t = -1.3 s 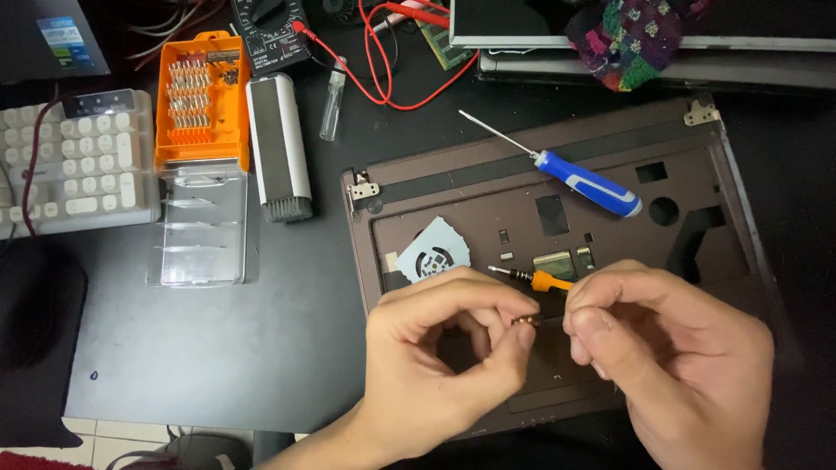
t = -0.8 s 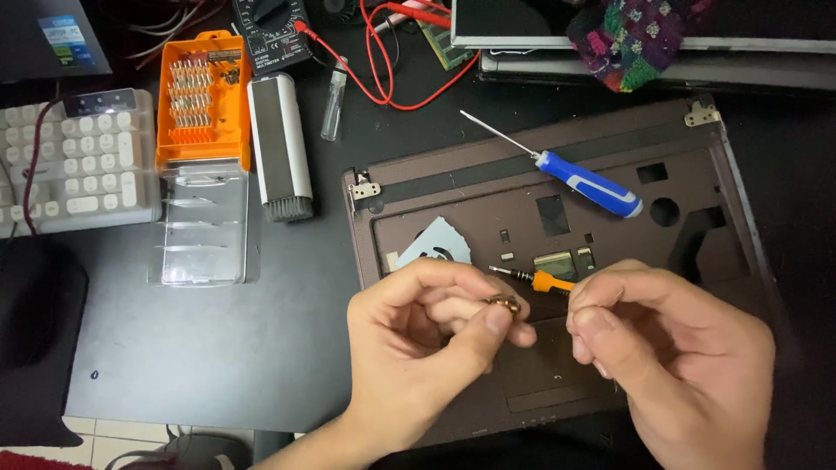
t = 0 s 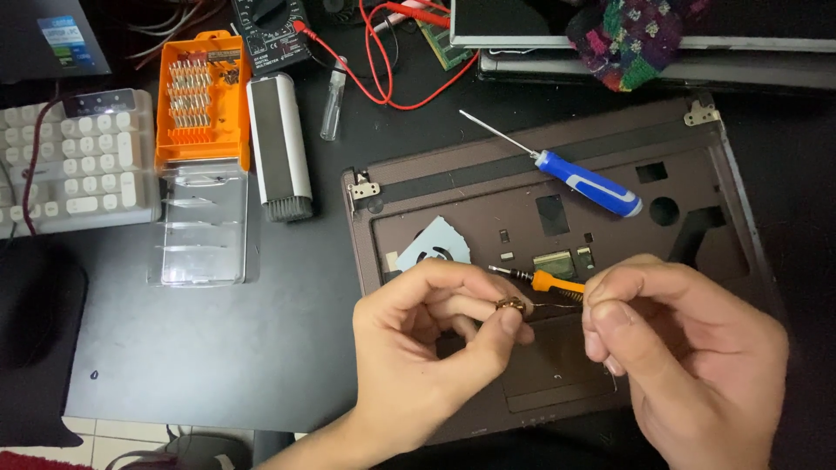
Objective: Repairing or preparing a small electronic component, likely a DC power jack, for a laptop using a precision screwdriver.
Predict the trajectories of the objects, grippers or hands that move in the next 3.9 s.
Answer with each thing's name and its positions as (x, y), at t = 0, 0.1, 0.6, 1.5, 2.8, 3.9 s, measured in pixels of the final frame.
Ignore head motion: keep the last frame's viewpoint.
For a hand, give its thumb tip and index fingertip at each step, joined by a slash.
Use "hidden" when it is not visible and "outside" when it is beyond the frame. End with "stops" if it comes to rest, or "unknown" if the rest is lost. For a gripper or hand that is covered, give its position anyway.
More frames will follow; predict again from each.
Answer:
small copper-wound coil: (511, 305) (510, 307) (501, 316) (510, 298) (521, 285) (519, 303)
left hand: (521, 318)/(501, 304) (521, 321)/(495, 307) (515, 326)/(510, 308) (517, 310)/(496, 302) (518, 314)/(519, 291) (525, 319)/(517, 301)
right hand: (601, 309)/(593, 311) (602, 309)/(593, 311) (609, 300)/(600, 299) (629, 299)/(621, 305) (565, 341)/(537, 274) (557, 313)/(548, 312)

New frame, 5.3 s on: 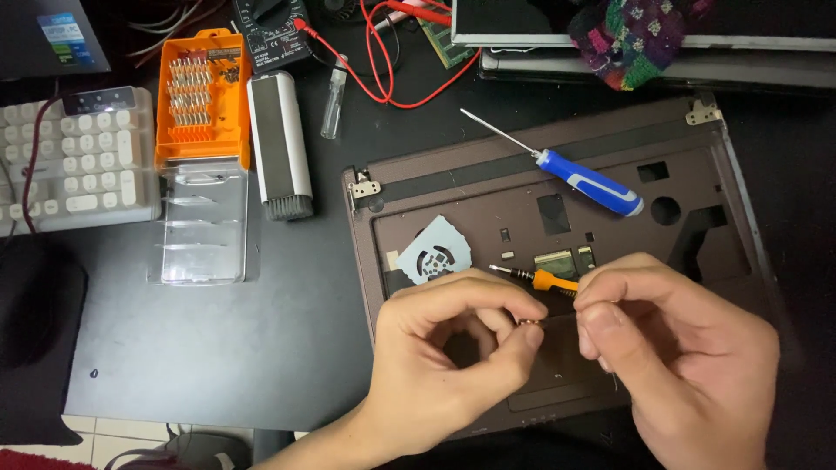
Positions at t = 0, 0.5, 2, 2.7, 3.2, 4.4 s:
small copper-wound coil: (529, 321) (504, 296) (528, 328) (528, 296) hidden (524, 298)
thin copper wire: (562, 316) (554, 303) (580, 315) (579, 302) hidden hidden
left hand: (539, 331)/(541, 319) (507, 310)/(500, 294) (537, 336)/(539, 321) (527, 304)/(525, 297) (542, 327)/(551, 320) (521, 310)/(511, 291)
right hand: (594, 303)/(577, 315) (591, 305)/(577, 316) (638, 290)/(633, 287) (631, 308)/(624, 308) (653, 283)/(647, 282) (548, 314)/(578, 217)

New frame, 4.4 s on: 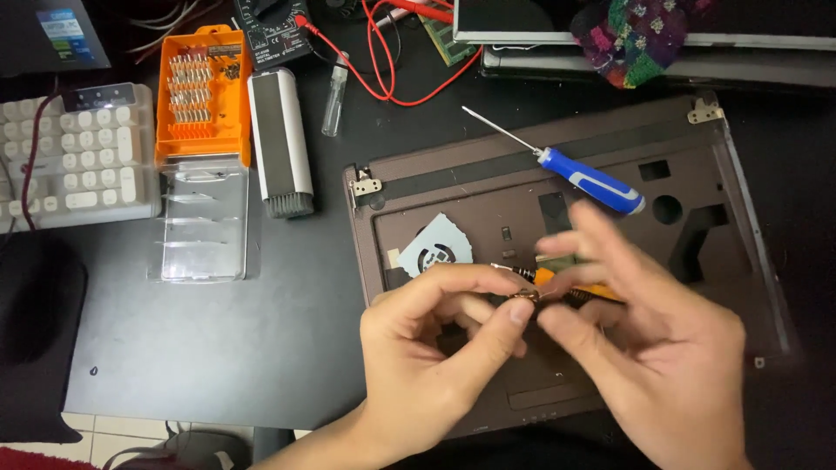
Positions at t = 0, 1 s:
left hand: (523, 308)/(514, 290) (534, 313)/(530, 305)
right hand: (550, 313)/(580, 216) (552, 307)/(554, 286)

